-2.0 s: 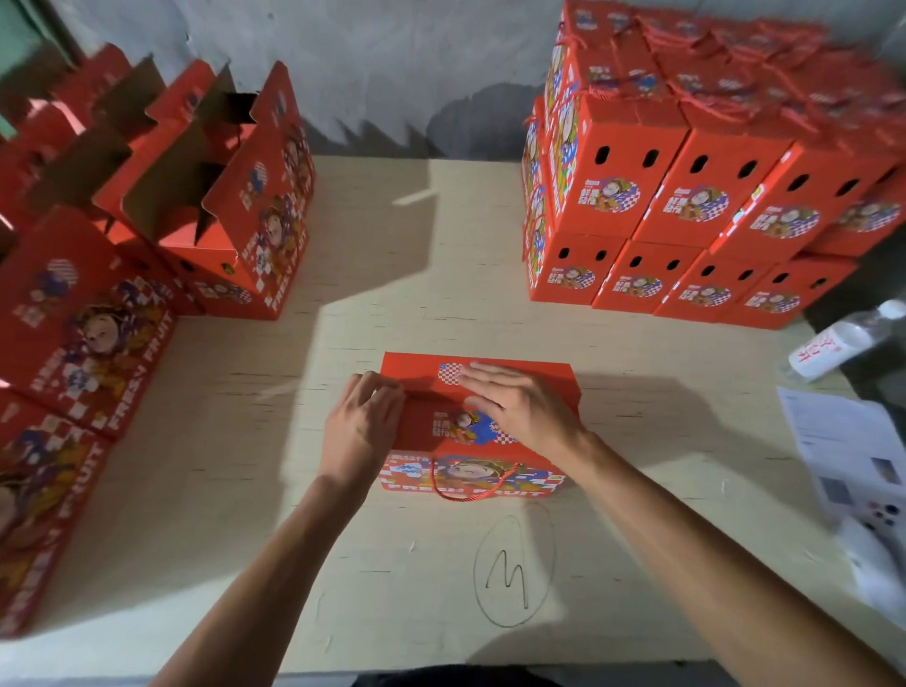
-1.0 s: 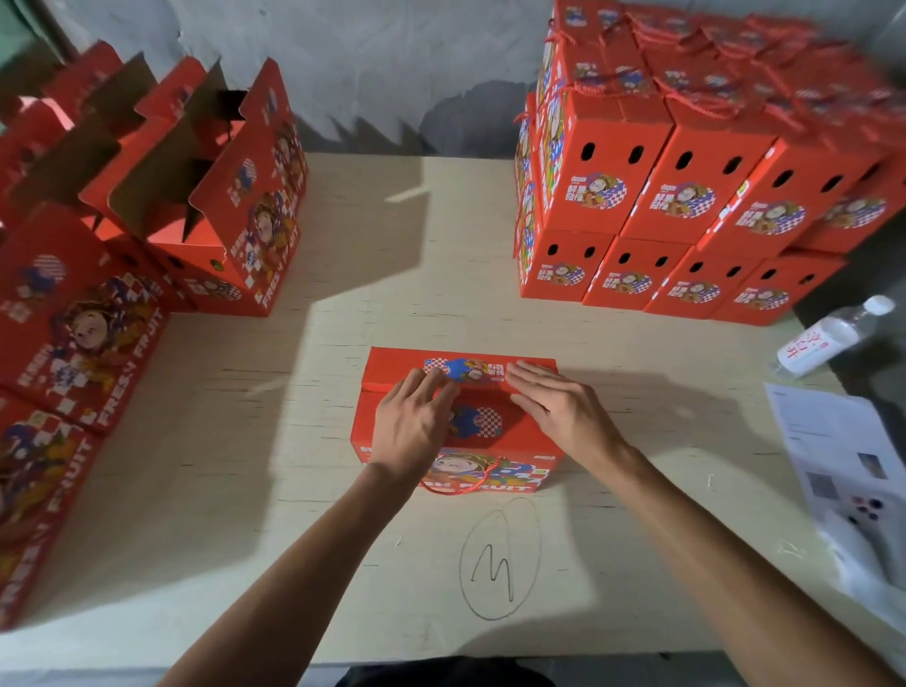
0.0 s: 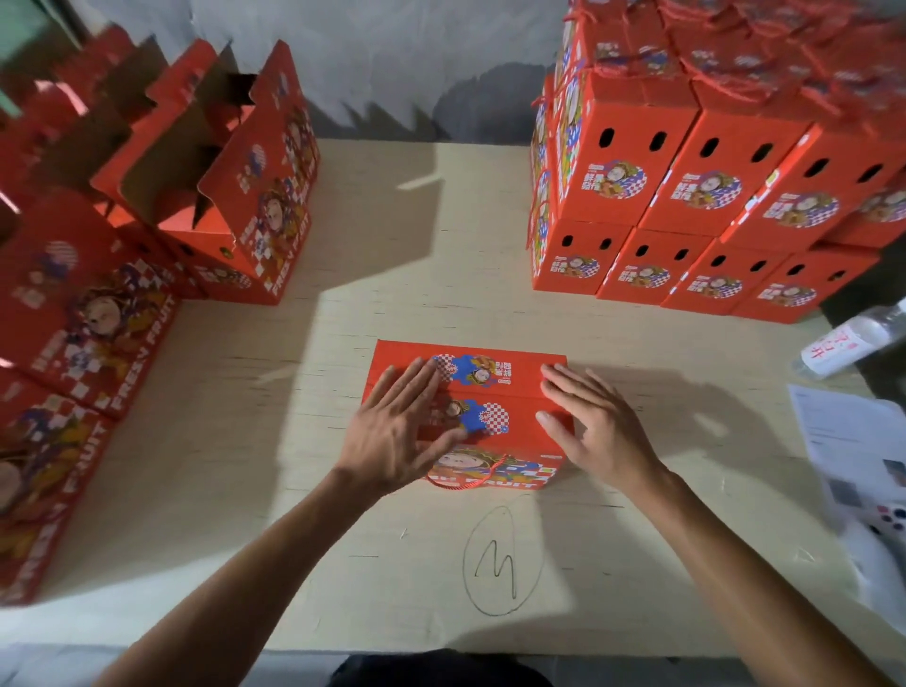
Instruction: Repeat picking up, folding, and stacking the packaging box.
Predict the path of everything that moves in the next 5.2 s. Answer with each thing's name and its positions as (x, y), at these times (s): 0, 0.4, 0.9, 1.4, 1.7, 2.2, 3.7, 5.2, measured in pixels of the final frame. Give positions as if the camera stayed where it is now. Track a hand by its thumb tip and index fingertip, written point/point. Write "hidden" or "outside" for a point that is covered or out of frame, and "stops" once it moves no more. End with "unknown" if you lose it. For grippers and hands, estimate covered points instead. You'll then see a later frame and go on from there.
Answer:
red fruit gift box: (466, 414) (462, 400) (448, 390) (451, 388) (454, 384) (449, 379) (517, 142) (513, 142)
red fruit gift box: (224, 203) (224, 203) (224, 203) (224, 203) (224, 203) (224, 203) (224, 203) (262, 231)
left hand: (461, 430)/(435, 369) (419, 413)/(411, 337) (373, 357)/(418, 383) (340, 329)/(360, 349) (374, 399)/(409, 402) (456, 457)/(419, 382) (500, 154)/(497, 138) (244, 214)/(243, 205)
right hand: (543, 412)/(544, 382) (512, 389)/(543, 380) (475, 382)/(478, 375) (373, 405)/(391, 358) (398, 372)/(396, 360) (421, 286)/(415, 298) (503, 156)/(515, 137) (278, 196)/(257, 164)

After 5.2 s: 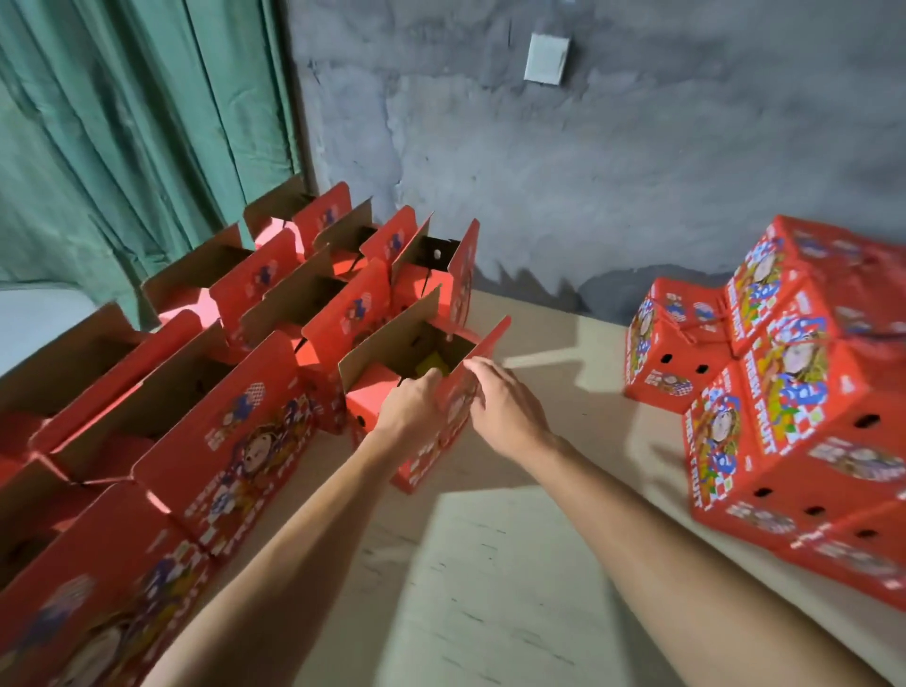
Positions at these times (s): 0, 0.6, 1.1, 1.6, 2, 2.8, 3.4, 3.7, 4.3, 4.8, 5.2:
red fruit gift box: (420, 390) (616, 561) (701, 665) (686, 643) (675, 644) (670, 662) (669, 657) (676, 672) (696, 639) (698, 671) (642, 675)
left hand: (436, 400)/(435, 389) (592, 596)/(594, 599) outside outside (664, 658)/(634, 624) (637, 595)/(653, 568) (688, 643)/(657, 568) outside/(663, 595) outside (754, 681)/outside (697, 652)/(668, 676)
right hand: (482, 398)/(469, 360) (668, 630)/(701, 628) outside outside outside outside outside outside/(857, 678) (661, 625)/(685, 609) outside/(681, 656) outside

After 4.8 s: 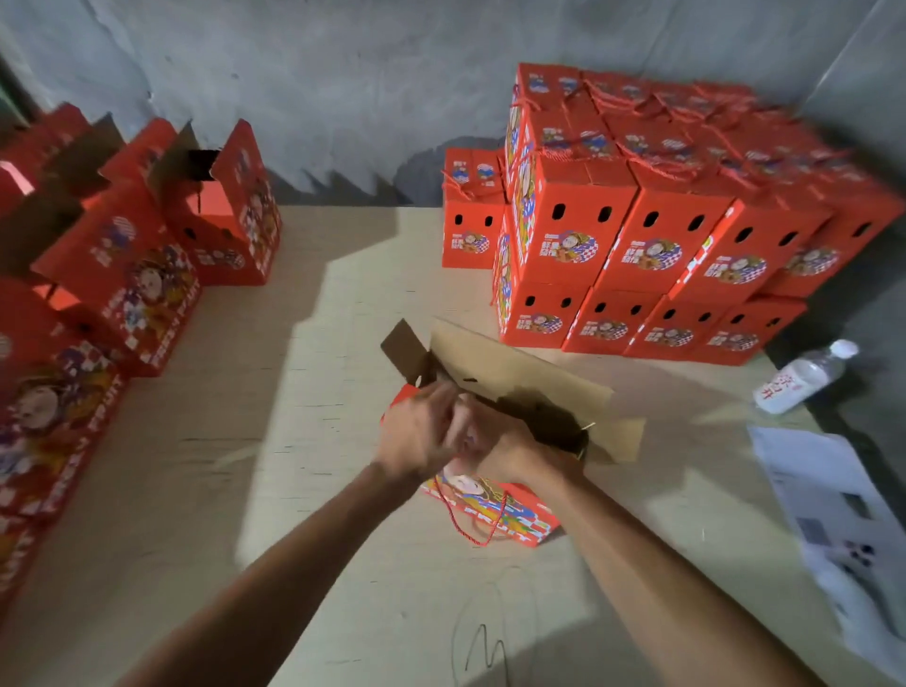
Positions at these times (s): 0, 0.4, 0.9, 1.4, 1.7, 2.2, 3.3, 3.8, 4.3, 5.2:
red fruit gift box: (495, 439) (459, 459) (454, 459) (452, 459) (453, 458) (459, 457) stops
thin paper shred: hidden (540, 409) (540, 409) (540, 409) (540, 409) (540, 409) (545, 420) (526, 422) (544, 393) hidden
left hand: (461, 401)/(447, 420) (443, 407)/(430, 432) (478, 419)/(458, 455) (478, 419)/(456, 461) (507, 423)/(484, 443) (584, 463)/(569, 419) (582, 473)/(573, 436) (575, 495)/(559, 442) stops
right hand: (455, 458)/(452, 422) (486, 438)/(493, 456) (508, 410)/(516, 442) (512, 433)/(526, 404) (545, 435)/(560, 411) (566, 412)/(552, 417) (562, 400)/(555, 406) (545, 416)/(548, 423) (558, 327)/(551, 344) (606, 466)/(626, 462)

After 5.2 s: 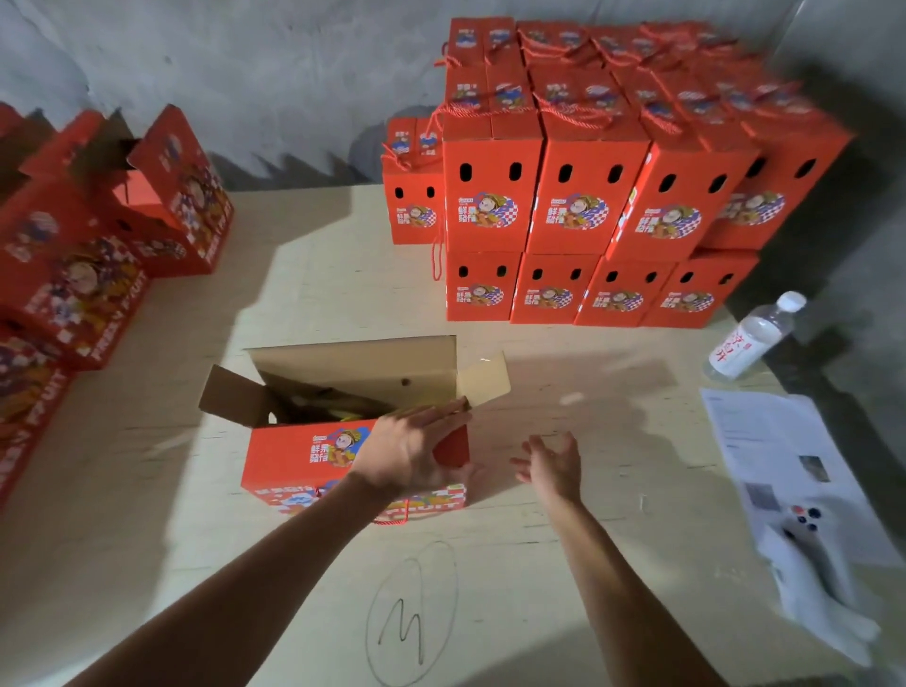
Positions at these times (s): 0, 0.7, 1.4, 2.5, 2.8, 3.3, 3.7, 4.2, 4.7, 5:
left hand: (475, 465)/(465, 412) (453, 466)/(440, 416) (322, 422)/(293, 379) (390, 437)/(371, 399) (390, 435)/(371, 405) (390, 434)/(368, 405) (384, 431)/(346, 429) (267, 429)/(254, 404) (249, 423)/(256, 418) (250, 421)/(251, 422)
right hand: (531, 437)/(557, 432) (437, 391)/(444, 373) (426, 394)/(471, 361) (468, 387)/(452, 367) (467, 379)/(460, 379) (493, 354)/(505, 336) (404, 361)/(411, 354) (410, 418)/(420, 391) (408, 420)/(419, 395) (365, 417)/(367, 397)

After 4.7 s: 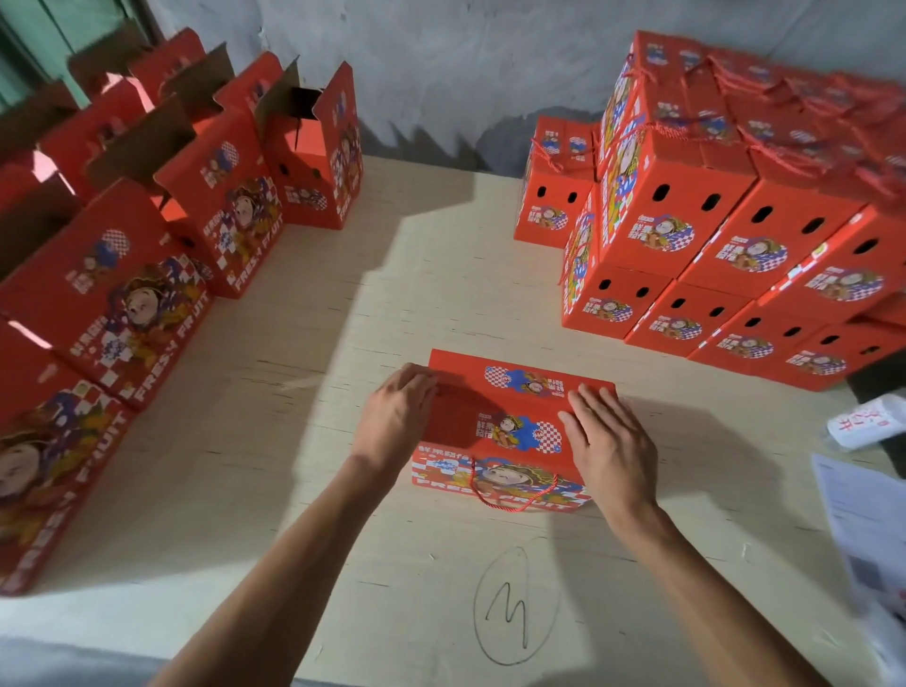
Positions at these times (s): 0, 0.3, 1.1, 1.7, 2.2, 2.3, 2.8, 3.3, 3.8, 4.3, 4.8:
red fruit gift box: (510, 431) (511, 432) (506, 431) (494, 429) (492, 424) (480, 414) (467, 429) (473, 432) (479, 429) (479, 433) (489, 351)
left hand: (428, 388)/(434, 384) (432, 386)/(431, 388) (436, 393)/(435, 395) (537, 434)/(534, 385) (525, 471)/(535, 382) (501, 459)/(528, 373) (444, 415)/(471, 435) (432, 340)/(451, 365) (396, 404)/(418, 435) (472, 380)/(469, 393) (505, 442)/(452, 329)
right hand: (570, 419)/(584, 398) (527, 406)/(534, 389) (539, 413)/(530, 388) (569, 423)/(574, 387) (559, 392)/(584, 370) (552, 389)/(585, 392) (522, 430)/(530, 486) (460, 388)/(458, 391) (437, 418)/(443, 425) (436, 408)/(435, 403) (518, 179)/(518, 217)

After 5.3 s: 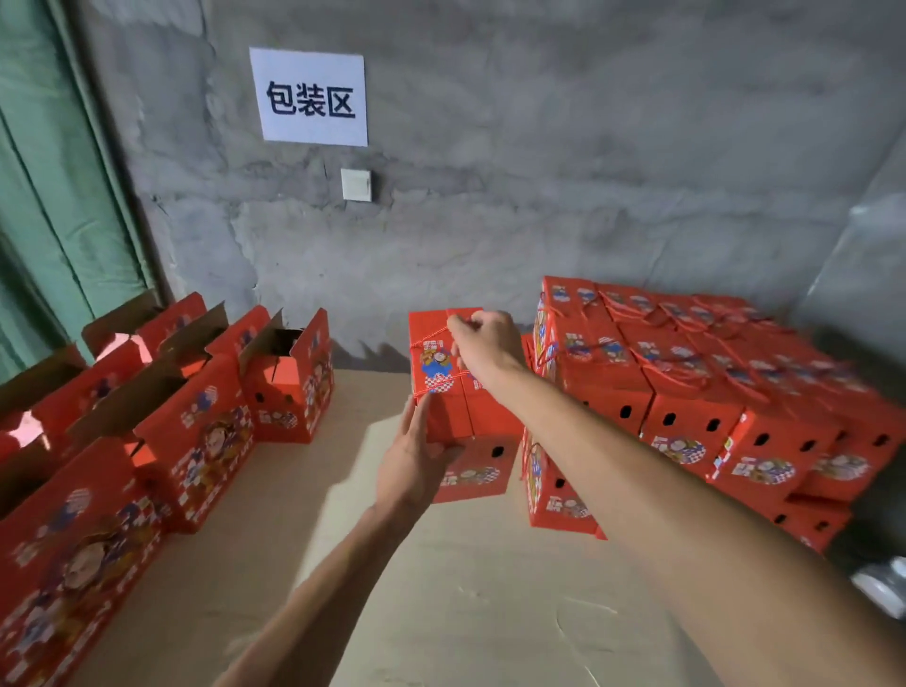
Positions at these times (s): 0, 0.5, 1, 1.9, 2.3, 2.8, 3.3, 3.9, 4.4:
red fruit gift box: (464, 401) (506, 326) (519, 320) stops
red fruit gift box: (287, 378) (287, 378) (287, 378) (287, 378) (287, 378) (292, 375) (305, 395) (397, 492) (513, 591)
left hand: (457, 450)/(428, 391) (494, 334)/(485, 300) (507, 322)/(506, 304) (300, 413)/(303, 382) (261, 383)/(252, 371) (289, 392)/(289, 368) (310, 410)/(311, 411) (442, 533)/(443, 537) (641, 668)/(634, 649)
right hand: (457, 322)/(455, 347) (503, 267)/(504, 277) (510, 320)/(514, 310) (293, 401)/(293, 374) (273, 376)/(285, 362) (293, 380)/(304, 358) (325, 392)/(326, 396) (452, 502)/(449, 493) (613, 592)/(602, 583)

